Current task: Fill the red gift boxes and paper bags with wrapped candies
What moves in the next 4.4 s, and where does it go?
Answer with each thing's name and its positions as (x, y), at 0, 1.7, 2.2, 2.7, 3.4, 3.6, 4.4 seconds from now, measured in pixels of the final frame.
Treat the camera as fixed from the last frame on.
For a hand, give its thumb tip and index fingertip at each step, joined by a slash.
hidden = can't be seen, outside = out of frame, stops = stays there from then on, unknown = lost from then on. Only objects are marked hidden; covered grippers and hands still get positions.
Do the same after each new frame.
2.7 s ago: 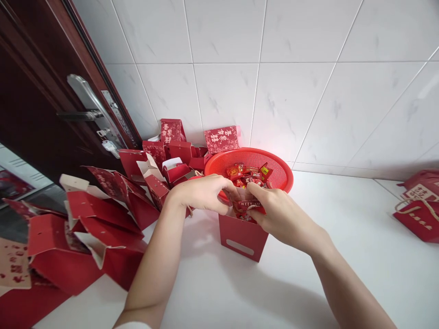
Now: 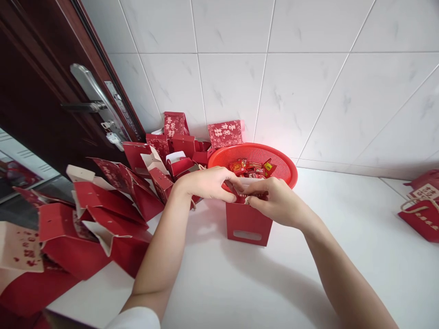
red gift box with window: (248, 219) (239, 236) (237, 237) (240, 230) (255, 219) (272, 209) (301, 206)
left hand: (234, 201)/(246, 196) (232, 205)/(248, 202) (231, 204)/(247, 203) (236, 202)/(247, 200) (252, 187)/(265, 174) (258, 170)/(263, 152) (269, 168)/(266, 164)

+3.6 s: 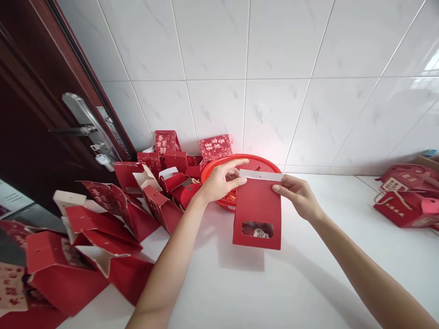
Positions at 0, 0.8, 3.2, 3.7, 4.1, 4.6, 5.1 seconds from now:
red gift box with window: (258, 210) (261, 212) (373, 197) stops
red gift box with window: (123, 271) (123, 271) (123, 271) (130, 282) (189, 251) (245, 222) (248, 227)
left hand: (247, 179)/(250, 162) (256, 176)/(253, 173) (237, 176)/(245, 174) (304, 294)/(319, 300) (256, 236)/(274, 234) (232, 193)/(237, 193) (238, 206)/(236, 217)
right hand: (274, 186)/(268, 183) (287, 179)/(282, 175) (331, 165)/(326, 161) (90, 299)/(89, 273) unknown

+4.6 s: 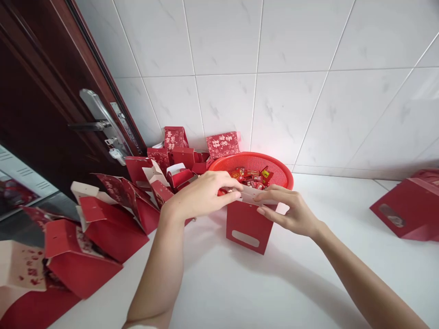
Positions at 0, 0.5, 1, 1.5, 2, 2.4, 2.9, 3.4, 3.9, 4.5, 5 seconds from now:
red gift box with window: (250, 222) (253, 228) (255, 230) (255, 224) stops
left hand: (238, 192)/(243, 193) (244, 206)/(241, 217) (251, 209)/(256, 212) (247, 176)/(254, 177) (252, 192)/(258, 189) (253, 189)/(255, 190) (252, 180)/(258, 176) (252, 180)/(258, 180) (251, 179)/(255, 184) (249, 187)/(255, 186) (265, 176)/(266, 179)
right hand: (260, 208)/(253, 204) (273, 219)/(260, 212) (264, 170)/(264, 175) (266, 175)/(264, 179) (267, 174)/(264, 175) (269, 172)/(266, 171) stops

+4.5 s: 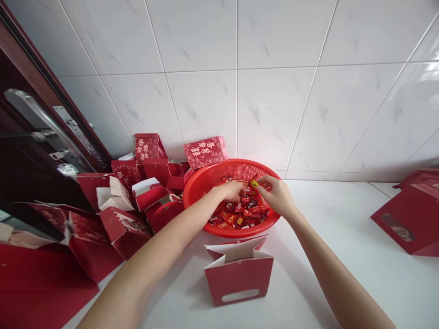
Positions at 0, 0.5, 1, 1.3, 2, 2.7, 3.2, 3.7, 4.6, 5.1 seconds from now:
left hand: (237, 202)/(244, 200) (255, 189)/(257, 192) (257, 192)/(258, 191) (257, 192)/(258, 190) (228, 191)/(234, 193) (234, 238)/(229, 220) (242, 237)/(239, 225) (244, 197)/(244, 199) (253, 186)/(249, 188) (260, 179)/(251, 183)
right hand: (259, 187)/(256, 186) (259, 186)/(254, 183) (257, 184)/(258, 187) (261, 182)/(261, 187) (257, 190)/(259, 196) (256, 193)/(257, 199) (256, 193)/(257, 199) (260, 186)/(261, 190) (246, 191)/(254, 190) (254, 187)/(251, 185)

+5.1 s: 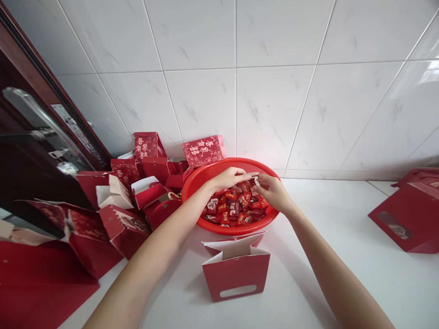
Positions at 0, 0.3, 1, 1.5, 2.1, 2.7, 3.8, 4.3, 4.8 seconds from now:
bunch of red candies with yellow and white labels: (254, 185) (253, 185) (254, 185) (253, 187) (253, 187) (253, 185) (258, 178) stops
left hand: (258, 178)/(249, 182) (258, 177)/(252, 181) (241, 182)/(244, 173) (252, 190)/(254, 168) (234, 206)/(241, 203) (247, 182)/(250, 179) (246, 201)/(248, 192) (244, 198)/(244, 202) (251, 214)/(257, 207)
right hand: (253, 185)/(249, 183) (252, 187)/(248, 178) (258, 188)/(253, 184) (248, 187)/(249, 188) (253, 189)/(251, 183) (255, 186)/(252, 183) (261, 177)/(261, 173) stops

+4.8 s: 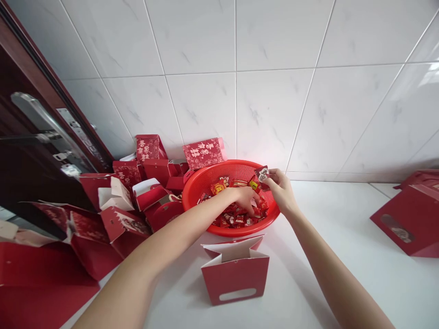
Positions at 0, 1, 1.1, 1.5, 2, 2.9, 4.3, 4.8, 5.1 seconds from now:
left hand: (252, 217)/(257, 210) (240, 231)/(260, 218) (238, 227)/(256, 220) (230, 183)/(239, 185) (228, 177)/(233, 179) (233, 189)/(235, 187) (216, 197)/(218, 196) (219, 186)/(217, 185) (220, 185)/(219, 183)

